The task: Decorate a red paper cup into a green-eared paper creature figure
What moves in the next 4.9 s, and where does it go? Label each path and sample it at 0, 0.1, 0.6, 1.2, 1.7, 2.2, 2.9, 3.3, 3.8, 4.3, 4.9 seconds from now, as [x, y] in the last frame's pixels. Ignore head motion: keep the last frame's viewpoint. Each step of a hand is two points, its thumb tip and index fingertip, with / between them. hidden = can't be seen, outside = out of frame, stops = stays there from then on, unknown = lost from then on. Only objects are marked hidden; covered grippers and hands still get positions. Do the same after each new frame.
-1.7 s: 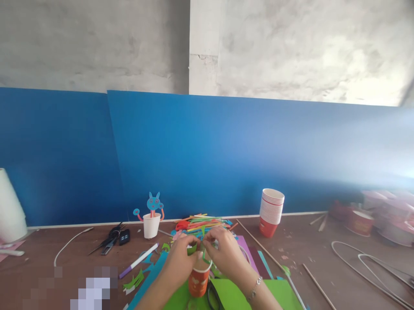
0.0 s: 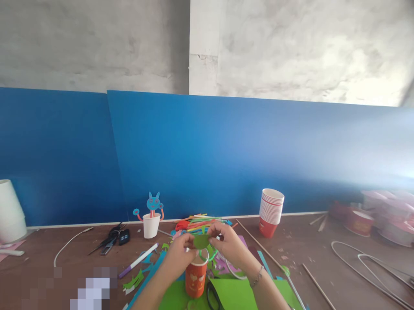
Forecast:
red paper cup with green straw arms: [197, 276] [197, 277] [197, 277] [197, 277] [196, 278] [201, 279] [200, 285] [201, 283] [201, 287] stops
left hand: [197, 253]/[200, 246] [197, 253]/[201, 246] [202, 251]/[204, 246] [202, 251]/[204, 246] [200, 249]/[202, 249] [200, 250]/[199, 247] [200, 243]/[199, 250] [202, 251]/[199, 236] [201, 254]/[198, 235] [200, 255]/[199, 236] [199, 254]/[199, 231]
right hand: [212, 240]/[209, 239] [212, 241]/[207, 241] [212, 242]/[207, 241] [210, 242]/[206, 240] [209, 242]/[204, 240] [205, 245]/[203, 251] [203, 246]/[204, 250] [204, 247]/[203, 249] stops

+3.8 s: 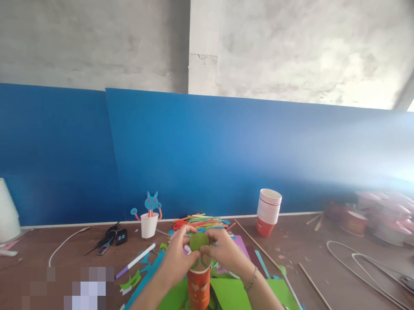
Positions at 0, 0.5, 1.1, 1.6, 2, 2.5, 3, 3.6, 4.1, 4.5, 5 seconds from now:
red paper cup with green straw arms: [199, 288] [201, 288] [201, 288] [200, 290] [197, 289] [193, 244] [204, 229] [201, 241] [199, 245] [197, 246] [194, 249]
round green paper face: [199, 242] [199, 242] [200, 242] [200, 247] [201, 246] [176, 217] [200, 198] [195, 213] [190, 221] [187, 221] [184, 220]
left hand: [200, 254]/[197, 235] [198, 255]/[197, 236] [197, 254]/[197, 232] [193, 259]/[197, 246] [198, 258]/[202, 257] [184, 222]/[183, 217] [189, 227]/[188, 220] [188, 225]/[187, 231] [186, 226]/[190, 225] unknown
right hand: [203, 250]/[200, 251] [203, 251]/[201, 250] [201, 250]/[199, 249] [200, 251]/[201, 251] [203, 255]/[203, 256] [200, 237]/[206, 217] [196, 238]/[200, 222] [196, 262]/[197, 238] [196, 270]/[195, 240] unknown

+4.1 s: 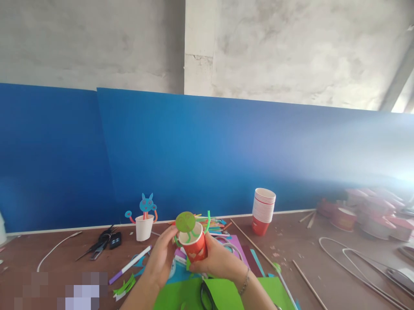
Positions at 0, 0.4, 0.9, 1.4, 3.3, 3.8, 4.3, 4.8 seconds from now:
red paper cup with green straw arms: [195, 245] [192, 247] [190, 250] [190, 279] [190, 279] [190, 281] [194, 277] [190, 261]
round green paper face: [186, 222] [183, 221] [179, 221] [189, 242] [194, 239] [196, 243] [194, 240] [182, 226]

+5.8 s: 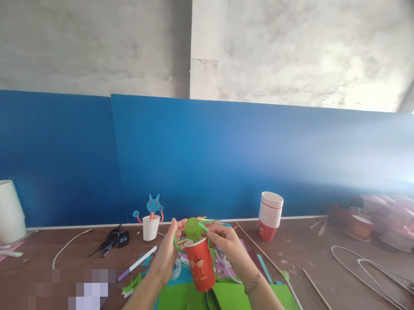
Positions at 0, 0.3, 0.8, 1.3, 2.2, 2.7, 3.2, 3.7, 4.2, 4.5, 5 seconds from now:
red paper cup with green straw arms: [201, 264] [197, 271] [191, 277] [192, 261] [197, 266] [196, 266] [199, 264] [200, 264] [203, 262] [203, 262] [201, 268]
round green paper face: [193, 229] [192, 237] [191, 241] [196, 234] [203, 236] [203, 237] [204, 238] [203, 238] hidden hidden hidden
small green paper circle: [191, 309] [191, 309] [191, 309] [191, 309] [203, 254] [189, 241] hidden hidden hidden hidden hidden
thin white tape roll: [235, 265] [235, 265] [235, 265] [235, 265] [237, 266] [237, 267] [214, 232] [210, 233] [209, 234] [208, 236] [208, 238]
left hand: [179, 217]/[193, 220] [190, 226]/[197, 228] [187, 227]/[186, 226] [188, 239]/[180, 229] [207, 269]/[213, 249] [192, 233]/[196, 234] [205, 253]/[203, 226] [205, 252]/[208, 232] [201, 248]/[205, 231] [198, 246]/[204, 235] [198, 245]/[201, 234]
right hand: [204, 232]/[203, 239] [200, 241]/[202, 249] [204, 252]/[203, 251] unknown

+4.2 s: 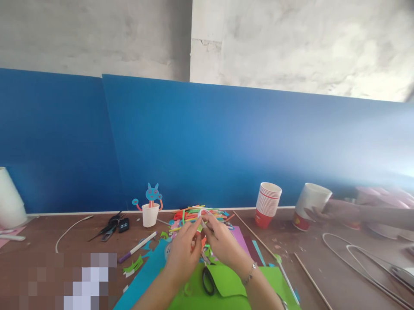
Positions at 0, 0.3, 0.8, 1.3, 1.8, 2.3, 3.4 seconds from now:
red paper cup with green straw arms: [201, 247] [201, 247] [199, 253] [200, 249] [197, 255] stops
thin white tape roll: [207, 221] [206, 224] [206, 225] [206, 225] [204, 224] [203, 222] [228, 244]
left hand: [199, 235]/[203, 219] [196, 232]/[202, 223] [196, 232]/[200, 222] [197, 233]/[202, 230] [195, 228]/[198, 234] [194, 227]/[198, 233] [191, 220]/[195, 220]
right hand: [204, 226]/[198, 224] [204, 229]/[198, 227] [202, 230]/[196, 226] [204, 230]/[197, 227] [203, 229]/[195, 232] [201, 228]/[195, 233] [222, 239]/[218, 240]

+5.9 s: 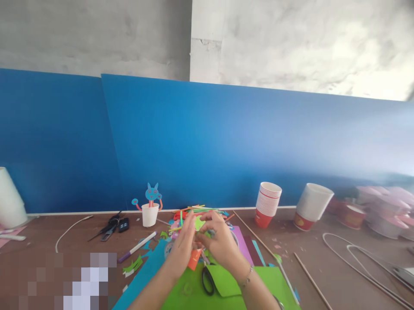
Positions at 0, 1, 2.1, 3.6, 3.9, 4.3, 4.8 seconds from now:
small green paper circle: [196, 232] [198, 227] [196, 221] stops
left hand: [196, 223]/[197, 216] [203, 229]/[196, 239] [195, 222]/[196, 227] [194, 223]/[195, 227] [192, 224]/[193, 226] [191, 223]/[193, 225] [197, 223]/[196, 230]
right hand: [199, 234]/[199, 240] [204, 219]/[202, 224] [202, 225]/[200, 230] stops

